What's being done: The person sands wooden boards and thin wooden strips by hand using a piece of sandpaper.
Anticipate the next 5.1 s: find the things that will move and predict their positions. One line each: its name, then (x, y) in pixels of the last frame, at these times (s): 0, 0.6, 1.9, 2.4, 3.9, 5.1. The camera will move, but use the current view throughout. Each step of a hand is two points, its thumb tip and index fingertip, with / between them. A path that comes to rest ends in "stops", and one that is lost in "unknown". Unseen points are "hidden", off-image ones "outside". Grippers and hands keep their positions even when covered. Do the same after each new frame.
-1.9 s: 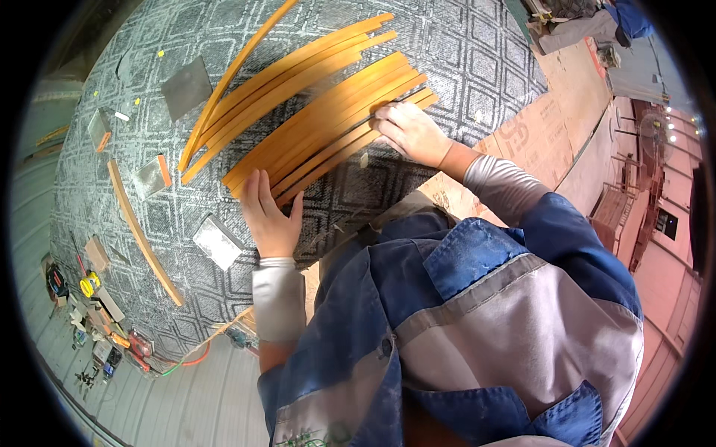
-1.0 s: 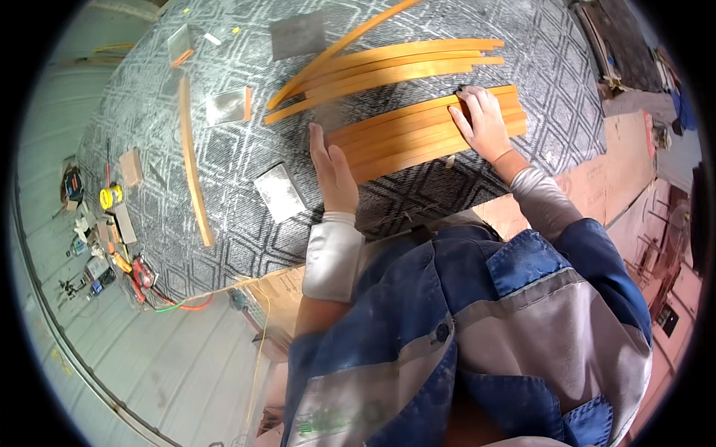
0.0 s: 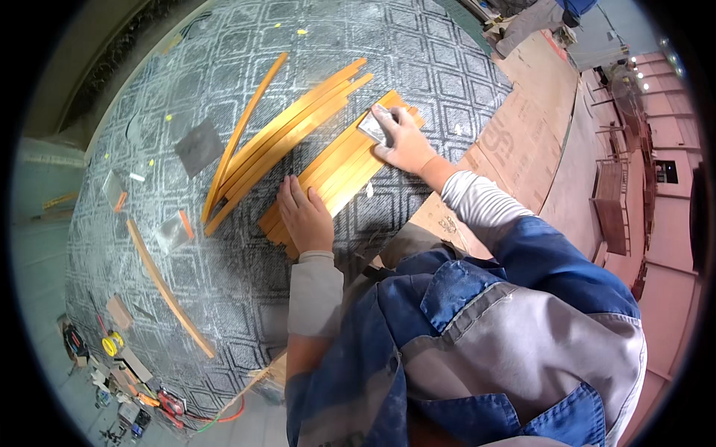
sandpaper block: (376, 124) (394, 104) (358, 150) (379, 144) (399, 127) (410, 117)
right hand: (376, 147)/(375, 109) (379, 125)/(380, 108) (365, 159)/(362, 129) (382, 161)/(379, 134) (384, 154)/(391, 127) (406, 139)/(403, 117)

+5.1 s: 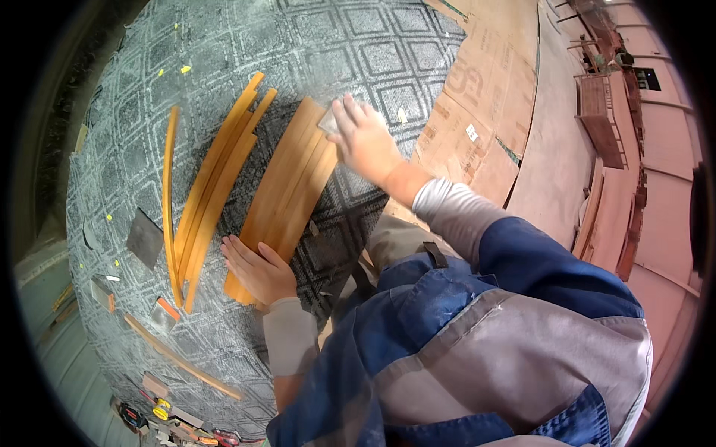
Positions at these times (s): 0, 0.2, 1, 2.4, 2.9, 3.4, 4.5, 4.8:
bunch of thin wooden strips: (284, 196) (280, 198) (282, 204) (284, 205) (278, 215) (281, 208) (279, 212) (277, 221)
sandpaper block: (335, 121) (310, 183) (300, 124) (236, 271) (235, 296) (248, 241) (256, 292) (299, 209)
left hand: (258, 245)/(232, 236) (258, 246)/(231, 237) (263, 244)/(236, 236) (251, 259)/(228, 257) (245, 288)/(226, 293) (267, 229)/(242, 226) (268, 281)/(245, 282) (321, 205)/(292, 195)
right hand: (339, 145)/(327, 122) (316, 193)/(308, 165) (312, 142)/(296, 121) (292, 163)/(274, 156) stops

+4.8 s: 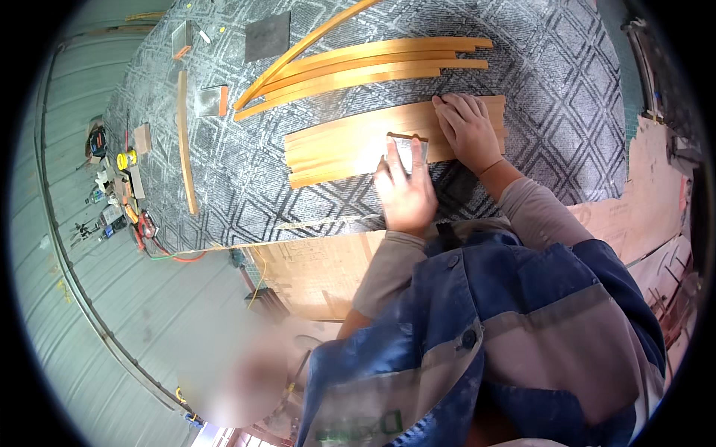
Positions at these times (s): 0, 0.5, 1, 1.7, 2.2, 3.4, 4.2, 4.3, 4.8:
bunch of thin wooden strips: (383, 139) (392, 136) (386, 139) (390, 137) (390, 138) (379, 138) (373, 155) stops
sandpaper block: (407, 152) (345, 158) (291, 169) (388, 160) (393, 161) (245, 164) stops
left hand: (423, 168)/(416, 138) (365, 166)/(353, 142) (310, 172)/(293, 155) (404, 175)/(399, 146) (410, 178)/(403, 150) (272, 152)/(254, 136) (306, 135)/(307, 125) (306, 135)/(307, 124) (310, 140)/(307, 126)
right hand: (441, 115)/(437, 102) (444, 114)/(440, 99) (442, 113)/(438, 100) (447, 109)/(444, 97) (446, 109)/(442, 96) (446, 111)/(445, 93) (406, 129)/(407, 118) (407, 129)/(408, 119) (399, 125)/(402, 119)

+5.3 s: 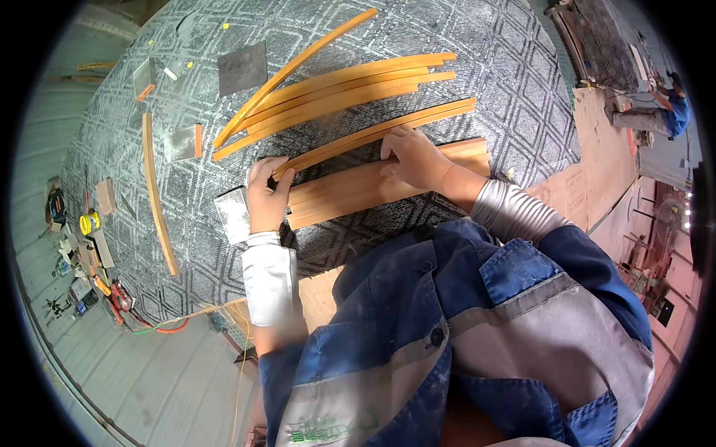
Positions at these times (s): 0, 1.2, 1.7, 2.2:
bunch of thin wooden strips: (375, 186) (372, 197) (382, 203) (390, 200)
thin curved wooden strip: (375, 168) (375, 143) stops
thin curved wooden strip: hidden (374, 186) (381, 193) (378, 159)
left hand: (290, 172)/(285, 160) (274, 196)/(266, 184) (310, 219)/(305, 210) (296, 198)/(288, 190)
right hand: (386, 170)/(387, 157) (384, 184)/(383, 175) (391, 196)/(386, 182) (390, 180)/(386, 174)

